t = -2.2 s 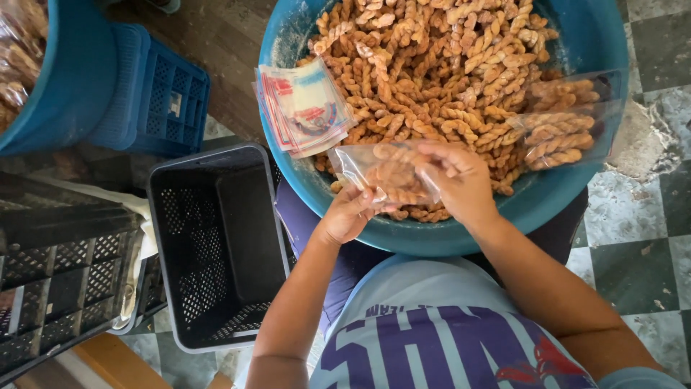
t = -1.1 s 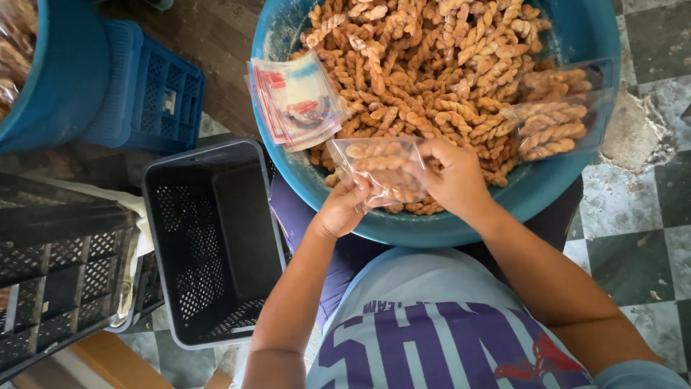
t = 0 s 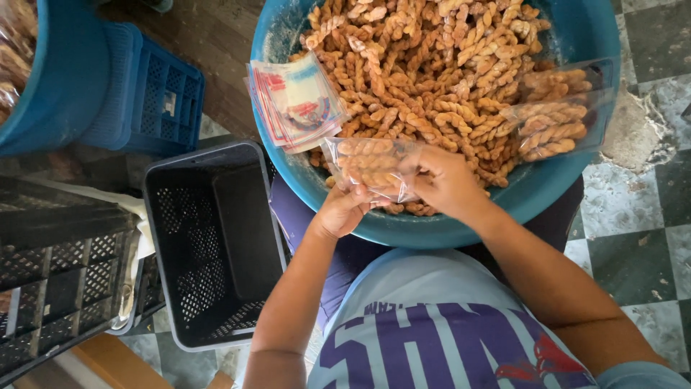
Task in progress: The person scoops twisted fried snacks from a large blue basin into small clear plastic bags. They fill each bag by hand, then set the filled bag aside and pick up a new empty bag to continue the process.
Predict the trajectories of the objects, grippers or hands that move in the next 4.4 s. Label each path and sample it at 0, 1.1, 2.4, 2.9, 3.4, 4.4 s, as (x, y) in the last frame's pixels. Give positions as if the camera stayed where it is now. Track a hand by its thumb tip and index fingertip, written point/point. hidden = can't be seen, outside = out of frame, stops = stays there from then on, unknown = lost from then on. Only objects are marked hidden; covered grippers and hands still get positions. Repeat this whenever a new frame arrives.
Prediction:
clear plastic snack bag: (373, 169) (311, 156) (373, 166) (416, 134) (567, 31) (573, 36)
twisted fried snack: hidden (357, 96) (377, 157) hidden hidden hidden
left hand: (367, 187)/(375, 176) (293, 168)/(318, 158) (365, 180)/(376, 170) (384, 189)/(387, 154) (385, 180)/(394, 153) (319, 153)/(312, 114)
right hand: (389, 180)/(393, 171) (372, 102)/(370, 97) (405, 190)/(399, 147) (453, 96)/(453, 97) (591, 6)/(594, 12) (601, 41)/(617, 9)

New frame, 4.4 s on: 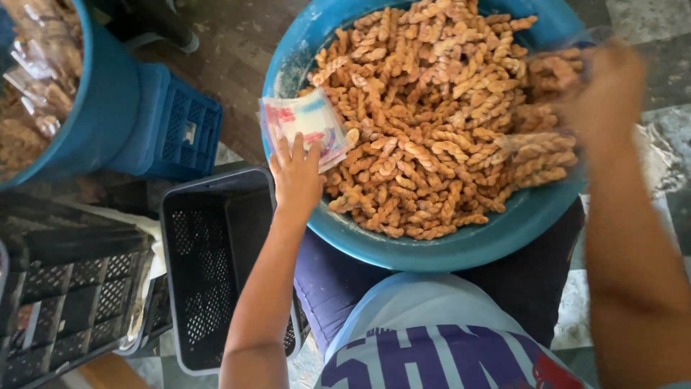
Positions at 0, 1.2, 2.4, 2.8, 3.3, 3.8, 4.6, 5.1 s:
clear plastic snack bag: (306, 128) (307, 128) (321, 159) (326, 166) (313, 163) (332, 172) (392, 175) (406, 183)
handful of twisted fried snacks: hidden hidden hidden hidden hidden (390, 190) (432, 153) (431, 175)
left hand: (321, 179)/(316, 144) (333, 149)/(323, 154) (304, 168)/(318, 159) (317, 174)/(313, 171) (300, 167)/(306, 170) (317, 171)/(322, 162) (383, 176)/(384, 171) (405, 185)/(408, 175)
right hand: (581, 78)/(592, 50) (432, 183)/(432, 170) (410, 192)/(416, 182) (394, 188)/(390, 180) (353, 201)/(348, 190) (396, 184)/(386, 162) (433, 174)/(430, 160) (429, 180)/(420, 161)

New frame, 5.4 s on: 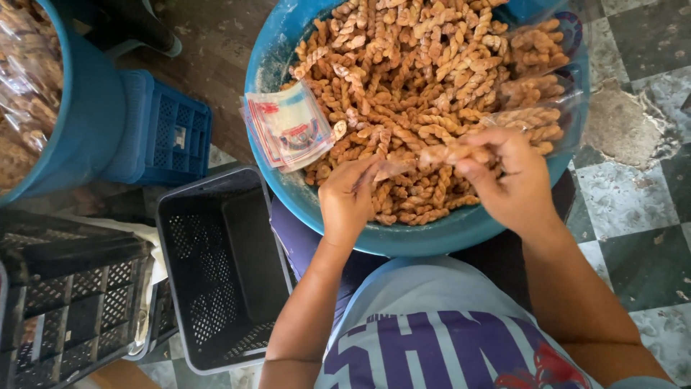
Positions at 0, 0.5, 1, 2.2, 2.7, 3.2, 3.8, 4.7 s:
clear plastic snack bag: (394, 169) (398, 180) (406, 176) (373, 133) (276, 153) (288, 147) (371, 156) (379, 163)
handful of twisted fried snacks: (453, 155) (428, 168) (436, 163) (380, 153) (290, 174) (301, 169) hidden hidden
handful of twisted fried snacks: hidden hidden hidden hidden hidden hidden (422, 143) (382, 158)
left hand: (376, 165)/(379, 155) (392, 172)/(394, 161) (395, 173)/(399, 162) (364, 158)/(370, 143) (275, 177)/(273, 174) (287, 180)/(285, 175) (349, 185)/(347, 180) (381, 188)/(381, 177)
right hand: (453, 159)/(465, 135) (418, 174)/(430, 151) (434, 171)/(443, 155) (405, 142)/(400, 135) (322, 202)/(316, 198) (332, 191)/(337, 187) (445, 135)/(452, 124) (409, 167)/(410, 142)

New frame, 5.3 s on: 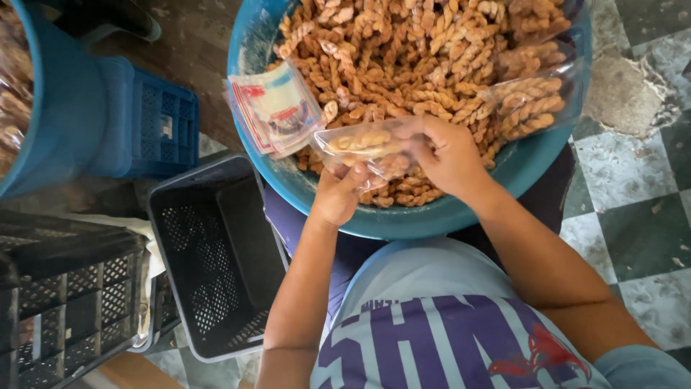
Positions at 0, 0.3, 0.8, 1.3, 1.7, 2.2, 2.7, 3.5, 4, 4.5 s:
clear plastic snack bag: (369, 151) (337, 139) (303, 144) (300, 143) (312, 143) (345, 152) (344, 158) (331, 157) (340, 144) (378, 170)
handful of twisted fried snacks: (362, 142) (324, 140) (293, 142) (292, 142) (300, 141) hidden hidden hidden hidden hidden
twisted fried snack: hidden hidden hidden hidden (367, 110) (360, 128) (334, 139) (321, 140) hidden hidden
twisted fried snack: hidden hidden hidden hidden (404, 144) (412, 168) (406, 169) hidden hidden hidden
left hand: (364, 161)/(370, 157) (315, 156)/(329, 160) (281, 165)/(294, 164) (271, 161)/(303, 147) (288, 162)/(299, 160) (316, 181)/(331, 150) (320, 161)/(328, 165) (321, 163)/(340, 154) (346, 173)/(350, 150) (367, 187)/(319, 141)
right hand: (408, 131)/(396, 122) (427, 124)/(428, 113) (353, 199)/(352, 198) (326, 147)/(331, 134) (381, 108)/(374, 102) (391, 128)/(394, 115) (387, 125)/(381, 115) (367, 155)/(375, 148) (351, 171)/(365, 102) (378, 172)/(385, 151)

